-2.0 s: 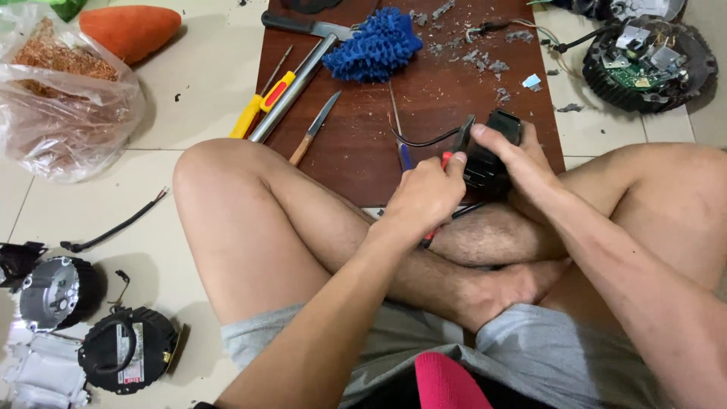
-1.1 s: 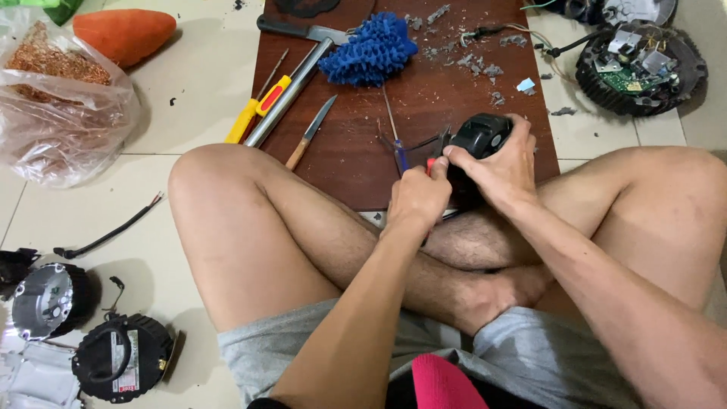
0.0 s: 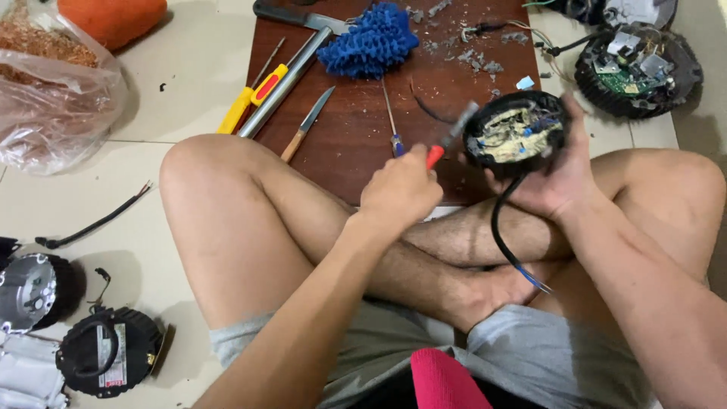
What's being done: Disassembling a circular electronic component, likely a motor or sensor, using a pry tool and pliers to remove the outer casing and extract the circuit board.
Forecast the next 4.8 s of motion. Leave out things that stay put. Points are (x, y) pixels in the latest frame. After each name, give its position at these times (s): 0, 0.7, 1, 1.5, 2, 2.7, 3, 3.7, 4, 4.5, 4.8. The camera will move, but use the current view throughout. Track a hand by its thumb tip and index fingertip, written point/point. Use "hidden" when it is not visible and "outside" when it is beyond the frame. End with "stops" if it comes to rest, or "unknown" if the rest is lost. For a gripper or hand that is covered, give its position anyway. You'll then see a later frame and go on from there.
round black electronics housing with cream interior and cables: (516, 135) (509, 136) (501, 140) (491, 143) (491, 144) (492, 125) (483, 135) (480, 162) stops
red and black pliers: (432, 159) (357, 142) (357, 148) stops
blue-handled screwdriver: (393, 126) (393, 126) (402, 125) (386, 133) (391, 138) (399, 147) (402, 145) (438, 183) (447, 184) (429, 166) (421, 162)
left hand: (425, 180)/(426, 168) (379, 158)/(360, 137) (420, 198)/(419, 177) (386, 183)/(379, 157) (391, 187)/(384, 161) (396, 169)/(386, 153) (397, 166)/(391, 160) (422, 219)/(428, 192) (437, 215)/(434, 193) (418, 184)/(427, 177) (401, 169)/(405, 166)
right hand: (568, 93)/(496, 105) (521, 90)/(546, 97) (528, 137)/(515, 114) (519, 133)/(524, 114) (511, 138)/(502, 108) (465, 137)/(531, 95) (495, 141)/(491, 88) (483, 155)/(489, 133) (479, 157)/(484, 139) (490, 155)/(490, 141) (489, 155)/(485, 142)

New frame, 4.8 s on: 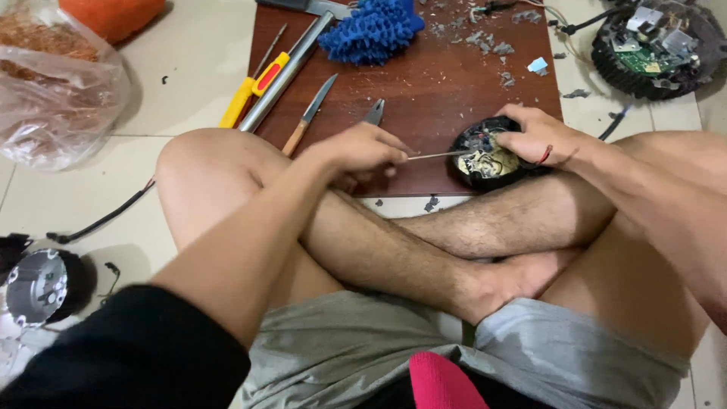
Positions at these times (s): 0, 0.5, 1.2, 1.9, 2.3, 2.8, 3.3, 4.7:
round black electronics housing with cream interior and cables: (487, 153) (480, 151) (467, 160) (470, 171) (465, 159) (470, 156) (489, 140) (504, 127)
blue-handled screwdriver: (418, 157) (414, 147) (408, 130) (414, 153) (418, 167) (425, 180) (428, 160) (455, 141)
left hand: (401, 161)/(405, 157) (414, 125)/(407, 131) (395, 129)/(372, 140) (428, 153)/(428, 156) (386, 170)/(383, 182) (398, 185)/(399, 193) (418, 154)/(411, 177) (441, 151)/(433, 160)
right hand: (494, 142)/(490, 127) (488, 139)/(486, 122) (477, 143)/(468, 108) (468, 147)/(453, 129) (471, 146)/(472, 130) (485, 138)/(489, 126) (510, 122)/(506, 108) (519, 112)/(537, 89)

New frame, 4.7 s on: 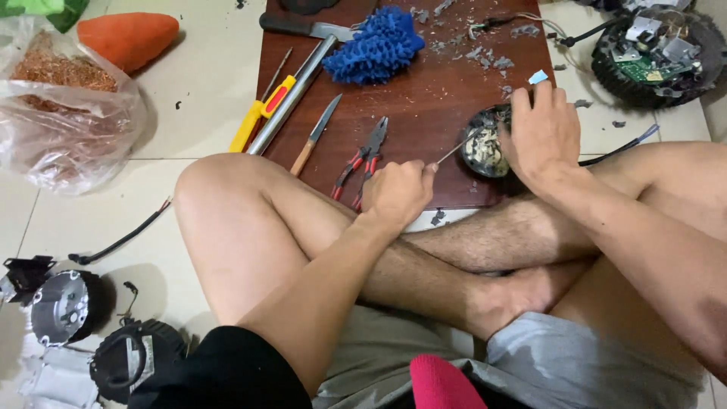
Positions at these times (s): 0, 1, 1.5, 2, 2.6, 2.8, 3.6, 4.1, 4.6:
round black electronics housing with cream interior and cables: (492, 142) (419, 167) (416, 169) (411, 173) (411, 178) (409, 178) (389, 148) (459, 135) (493, 144)
blue-handled screwdriver: (438, 162) (386, 236) (386, 236) (386, 236) (386, 236) (386, 236) (386, 236) (386, 236) (403, 198)
left hand: (431, 168)/(425, 177) (418, 120)/(396, 140) (417, 127)/(403, 140) (420, 136)/(413, 150) (425, 141)/(423, 158) (430, 139)/(418, 150) (359, 101)/(395, 118) (399, 140)/(386, 155) (395, 205)/(392, 194)
right hand: (506, 127)/(521, 105) (437, 141)/(429, 138) (412, 140)/(423, 175) (414, 140)/(413, 160) (409, 143)/(425, 164) (413, 145)/(430, 164) (414, 140)/(428, 118) (468, 138)/(481, 130) (511, 136)/(520, 119)

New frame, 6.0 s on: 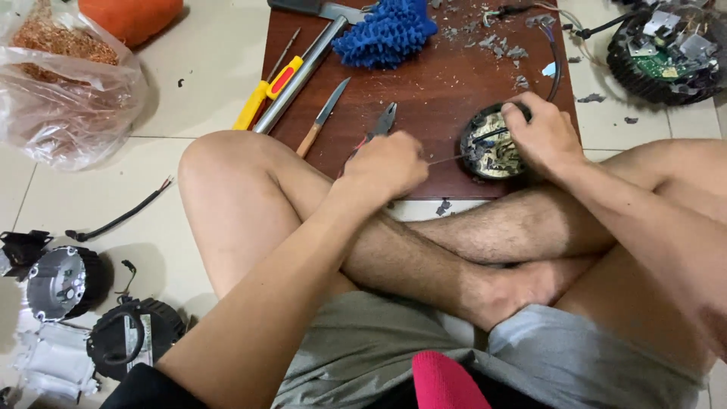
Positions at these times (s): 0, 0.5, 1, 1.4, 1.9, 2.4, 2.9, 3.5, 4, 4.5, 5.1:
round black electronics housing with cream interior and cables: (495, 142) (494, 144) (486, 149) (483, 149) (497, 144) (488, 146) (492, 144) (493, 137) (499, 140) (485, 151) (493, 150)
blue-handled screwdriver: (433, 162) hidden hidden hidden (463, 161) hidden hidden hidden (460, 186) (441, 180) (419, 174)
left hand: (417, 167)/(416, 168) (441, 156)/(434, 158) (426, 150)/(423, 142) (423, 169)/(410, 163) (424, 168)/(429, 169) (436, 160)/(428, 162) (448, 174)/(455, 182) (470, 157)/(458, 163) (440, 210)/(444, 198) (433, 165)/(424, 157) (409, 176)/(423, 170)
right hand: (505, 107)/(502, 106) (501, 110)/(494, 106) (492, 117)/(485, 112) (491, 116)/(486, 111) (513, 108)/(511, 108) (502, 111)/(498, 109) (504, 109)/(502, 110) (501, 104)/(497, 100) (517, 110)/(515, 114) (490, 118)/(484, 109) (496, 114)/(489, 112)

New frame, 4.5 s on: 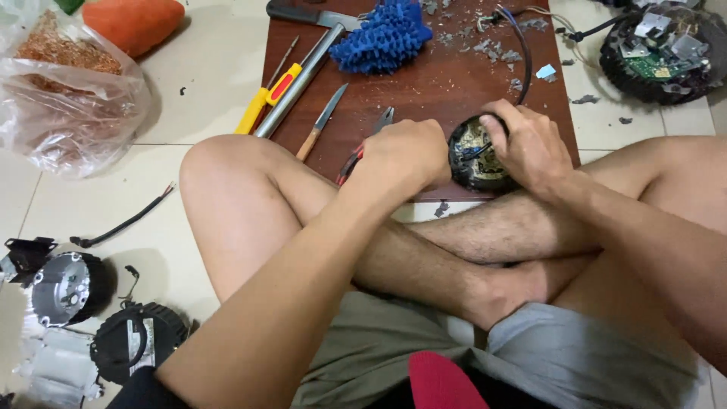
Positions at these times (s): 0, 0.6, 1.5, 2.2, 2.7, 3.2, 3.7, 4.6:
round black electronics housing with cream interior and cables: (483, 153) (492, 152) (496, 140) (492, 135) (489, 139) (494, 132) (538, 52) (514, 123)
blue-handled screwdriver: (438, 181) (423, 174) (454, 175) (444, 190) (456, 188) (446, 178) (436, 168) (449, 175)
left hand: (430, 168)/(422, 159) (406, 178)/(421, 172) (435, 196)/(442, 195) (433, 205)/(440, 196) (442, 200)/(452, 192) (437, 198)/(444, 187) (423, 183)/(430, 174) (441, 196)/(447, 172)
right hand: (488, 120)/(482, 111) (494, 116)/(487, 114) (510, 109)/(508, 111) (509, 92)/(518, 101) (497, 96)/(504, 89) (530, 97)/(521, 93) (551, 41)/(577, 16) (547, 112)/(541, 93)

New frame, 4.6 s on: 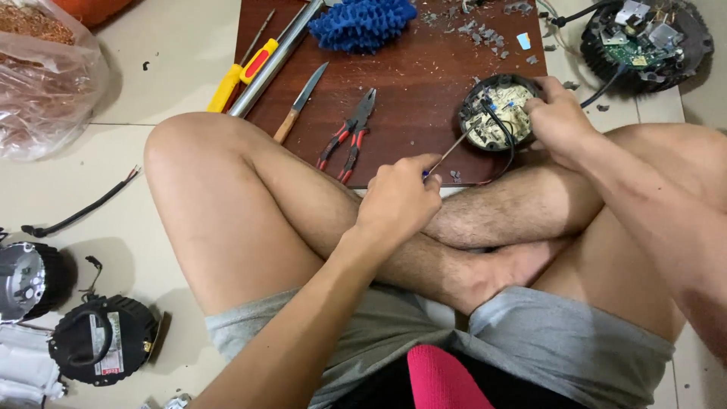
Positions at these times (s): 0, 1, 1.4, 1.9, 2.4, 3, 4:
round black electronics housing with cream interior and cables: (500, 112) (477, 138) (480, 138) (491, 128) (484, 140) (482, 140) (479, 133)
blue-handled screwdriver: (438, 162) (437, 162) (436, 161) (435, 163) (418, 153) (437, 172) hidden
left hand: (431, 183)/(435, 160) (426, 187)/(431, 193) (418, 193)/(419, 199) (428, 189)/(432, 176) (401, 161)/(418, 166) (421, 204)/(426, 196) (446, 188)/(443, 191)
right hand: (532, 103)/(526, 83) (503, 124)/(479, 97) (503, 121)/(483, 101) (503, 118)/(482, 95) (505, 121)/(485, 102) (506, 116)/(482, 106) (508, 115)/(504, 101)

